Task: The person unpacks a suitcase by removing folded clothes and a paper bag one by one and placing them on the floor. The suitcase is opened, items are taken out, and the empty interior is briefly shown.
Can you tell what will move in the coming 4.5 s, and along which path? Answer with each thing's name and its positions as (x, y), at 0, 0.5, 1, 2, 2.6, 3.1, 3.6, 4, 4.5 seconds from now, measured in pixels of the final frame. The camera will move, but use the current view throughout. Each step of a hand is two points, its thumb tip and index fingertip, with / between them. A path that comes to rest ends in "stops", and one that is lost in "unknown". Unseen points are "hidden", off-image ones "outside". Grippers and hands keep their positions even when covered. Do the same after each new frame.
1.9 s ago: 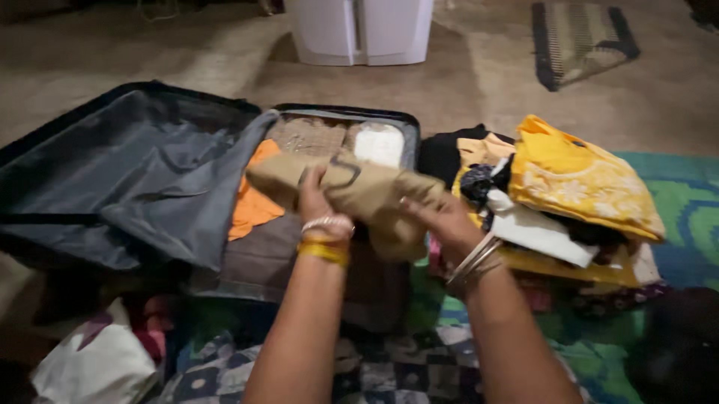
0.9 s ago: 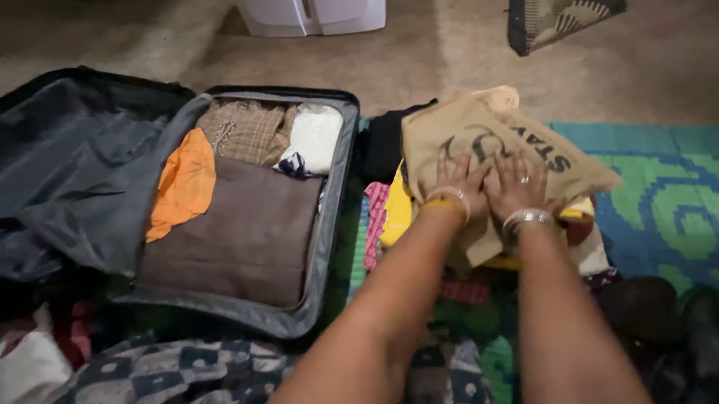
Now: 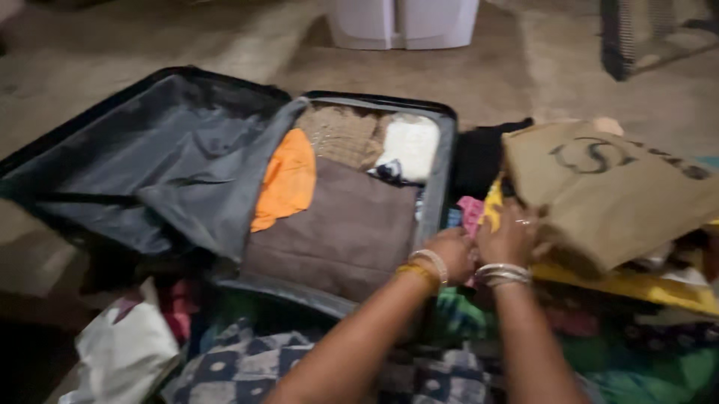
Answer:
dark brown folded cloth: (335, 230) (331, 232) (317, 222) (309, 108) (354, 200) (405, 212) (438, 223) (425, 227) (246, 217)
left hand: (475, 265)/(473, 249) (313, 237)/(301, 227) (310, 224)/(313, 207) (171, 12)/(197, 24) (252, 236)/(239, 246) (353, 198)/(355, 191) (396, 266)/(363, 251) (383, 239)/(394, 256) (181, 254)/(166, 229)
right hand: (486, 220)/(496, 208) (373, 247)/(410, 240) (319, 237)/(318, 222) (431, 111)/(427, 103) (449, 270)/(462, 263) (466, 269)/(461, 271) (488, 265)/(483, 262) (454, 217)/(445, 207) (201, 249)/(198, 242)

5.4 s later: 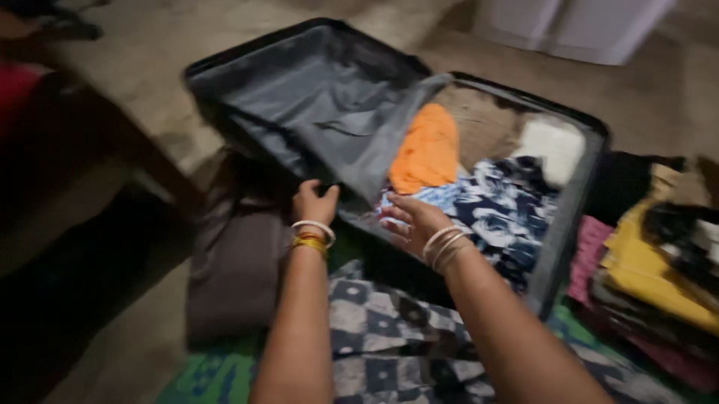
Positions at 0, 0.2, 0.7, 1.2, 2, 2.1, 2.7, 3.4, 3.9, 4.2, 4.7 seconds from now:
navy and white floral garment: (506, 219) (506, 219) (531, 202) (563, 202) (534, 183) (513, 188) outside outside outside stops
pink folded garment: hidden hidden hidden (538, 229) (538, 229) (538, 229) (538, 229) (538, 229) (538, 229) (538, 229) (537, 193)
left hand: (336, 192)/(317, 187) (442, 186)/(430, 181) (484, 222)/(464, 208) (515, 224)/(514, 212) (509, 194)/(508, 198) (502, 196)/(505, 192) outside outside (573, 217)/(565, 211) (489, 228)/(462, 218) (530, 213)/(523, 209)
right hand: (400, 199)/(391, 200) (481, 220)/(473, 221) (483, 257)/(525, 209) (550, 232)/(550, 236) (541, 221)/(535, 209) (519, 225)/(522, 208) outside outside (656, 262)/(709, 233) (500, 268)/(528, 228) (528, 229)/(544, 199)

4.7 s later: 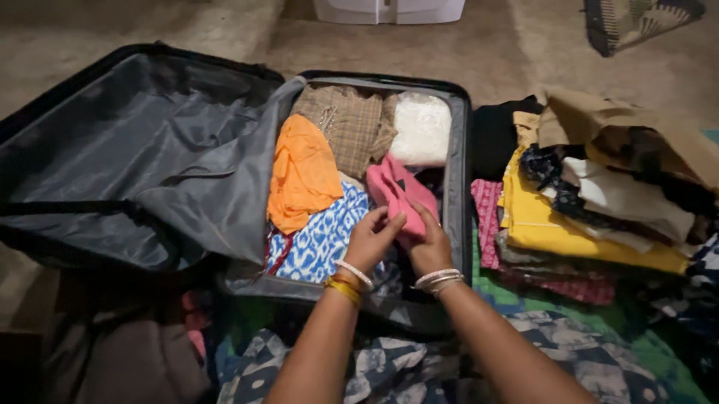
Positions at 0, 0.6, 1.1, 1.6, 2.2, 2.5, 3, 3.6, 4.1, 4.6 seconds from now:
pink folded garment: (401, 200) (566, 146) outside outside hidden hidden hidden hidden hidden hidden
orange cloth: (301, 172) (301, 172) (301, 172) (301, 172) (301, 172) (313, 163) (408, 204) (440, 180) (366, 184) (171, 235)
left hand: (402, 222)/(397, 215) (548, 188)/(505, 154) outside (615, 247)/(607, 235) (316, 225)/(290, 210) (313, 207)/(307, 200) (351, 260)/(335, 254) (337, 196)/(337, 194) (338, 215)/(343, 198) (165, 297)/(145, 284)
right hand: (406, 240)/(410, 203) (572, 152)/(584, 137) outside (586, 204)/(598, 195) (384, 249)/(389, 224) (357, 223)/(362, 200) (428, 195)/(419, 186) (479, 166)/(448, 155) (380, 206)/(409, 179) (211, 284)/(200, 228)

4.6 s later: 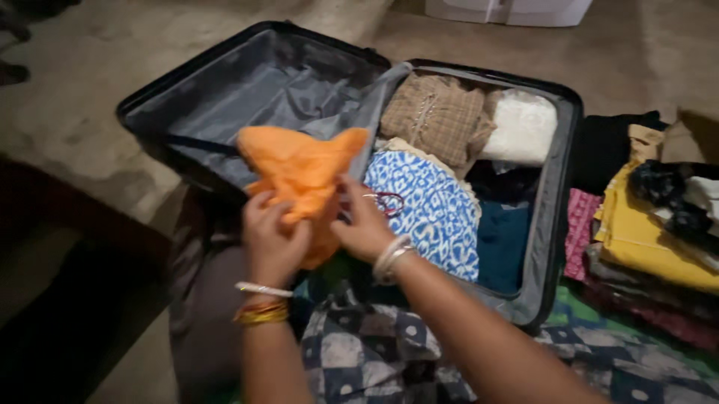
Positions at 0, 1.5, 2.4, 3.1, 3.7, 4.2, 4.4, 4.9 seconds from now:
orange cloth: (301, 180) (250, 267) stops
dark teal garment: (502, 245) (502, 245) (500, 218) (507, 230) (530, 190) (478, 203) (475, 191) (433, 180)
left hand: (301, 221)/(289, 207) (479, 243)/(476, 238) (477, 237)/(474, 236) (476, 231)/(473, 231) (470, 225)/(465, 230) (433, 198)/(454, 197) (424, 189)/(442, 183) (391, 156)/(375, 162)
right hand: (335, 220)/(337, 171) (507, 243)/(540, 238) (485, 233)/(505, 237) (507, 235)/(519, 247) (557, 185)/(562, 180) (530, 187)/(512, 191) (523, 188)/(505, 187) (476, 186)/(453, 191)

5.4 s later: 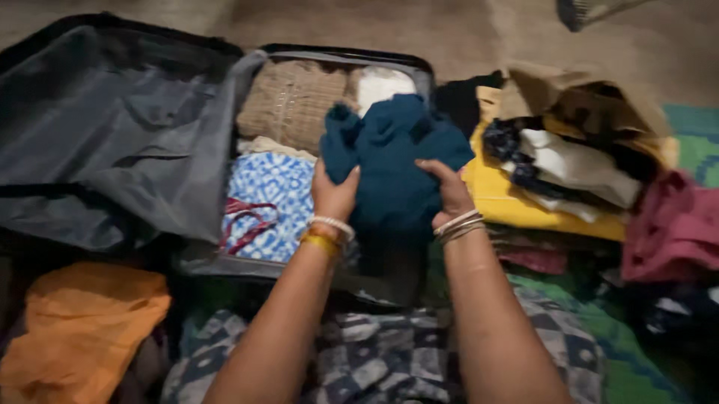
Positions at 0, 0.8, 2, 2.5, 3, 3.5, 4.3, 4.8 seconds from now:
dark teal garment: (395, 168) (652, 141) (651, 150) (604, 122) (604, 122) (604, 122) (604, 122) hidden
blue and white patterned garment: (270, 204) (270, 204) (270, 204) (270, 204) (270, 204) (270, 204) (313, 194) (323, 182)
left hand: (360, 165)/(337, 147) (681, 145)/(679, 114) (656, 151)/(648, 128) (527, 169)/(515, 156) (321, 207)/(315, 204) (314, 226)/(306, 201) (344, 221)/(331, 197) (282, 172)/(274, 170)
right hand: (424, 162)/(414, 162) (688, 137)/outside (658, 127)/(688, 107) (541, 144)/(549, 129) (345, 218)/(346, 202) (354, 220)/(376, 209) (365, 176)/(356, 184) (376, 198)/(373, 205)

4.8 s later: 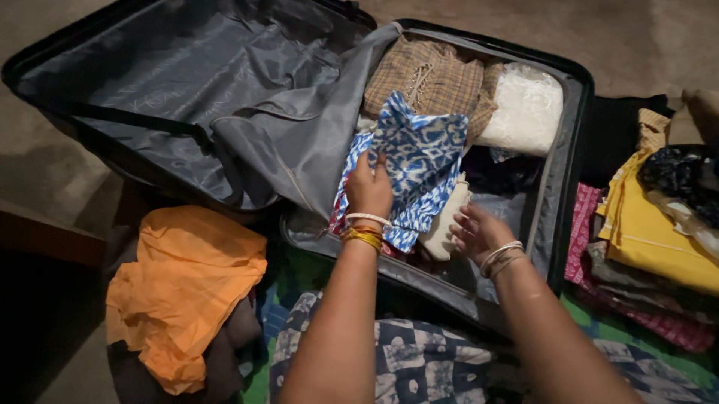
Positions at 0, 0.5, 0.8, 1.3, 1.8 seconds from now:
blue and white patterned garment: (410, 174) (414, 170) (445, 165) (429, 160) (426, 153)
left hand: (384, 156)/(374, 151) (396, 160)/(387, 144) (466, 234)/(448, 170) (465, 231)/(466, 197) (463, 217)/(459, 161)
right hand: (468, 203)/(460, 210) (424, 209)/(423, 211) (502, 168)/(471, 161) (490, 174)/(464, 170) (464, 174)/(448, 171)

